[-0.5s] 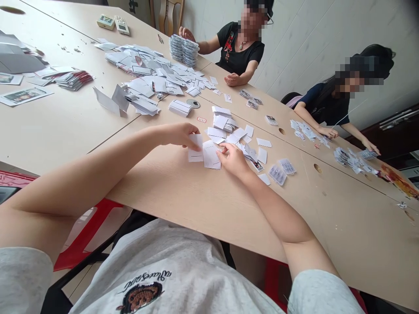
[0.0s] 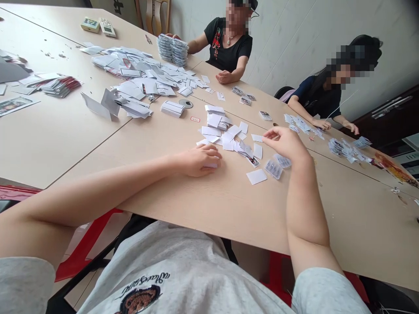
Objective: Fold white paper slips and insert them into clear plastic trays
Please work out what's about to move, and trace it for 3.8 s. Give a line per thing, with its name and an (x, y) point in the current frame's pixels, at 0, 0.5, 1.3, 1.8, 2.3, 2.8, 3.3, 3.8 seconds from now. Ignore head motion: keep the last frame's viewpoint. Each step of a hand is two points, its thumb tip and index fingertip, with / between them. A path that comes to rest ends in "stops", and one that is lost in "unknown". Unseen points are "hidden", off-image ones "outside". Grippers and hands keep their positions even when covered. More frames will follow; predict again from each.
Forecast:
bunch of white paper slips: (210, 163) (189, 138) (173, 128) stops
clear plastic tray: (274, 169) (251, 164) (219, 157) (219, 157) (219, 157) (220, 160) (213, 164) (212, 161)
printed paper slip: hidden hidden hidden (252, 158) (261, 160) (228, 157) (215, 161) (211, 159)
left hand: (214, 168)/(221, 166) (196, 144)/(196, 140) (198, 145)/(201, 140) (199, 149)/(202, 145) (199, 149)/(202, 145) (218, 163)/(216, 156) (220, 169)/(210, 163) (220, 168)/(209, 159)

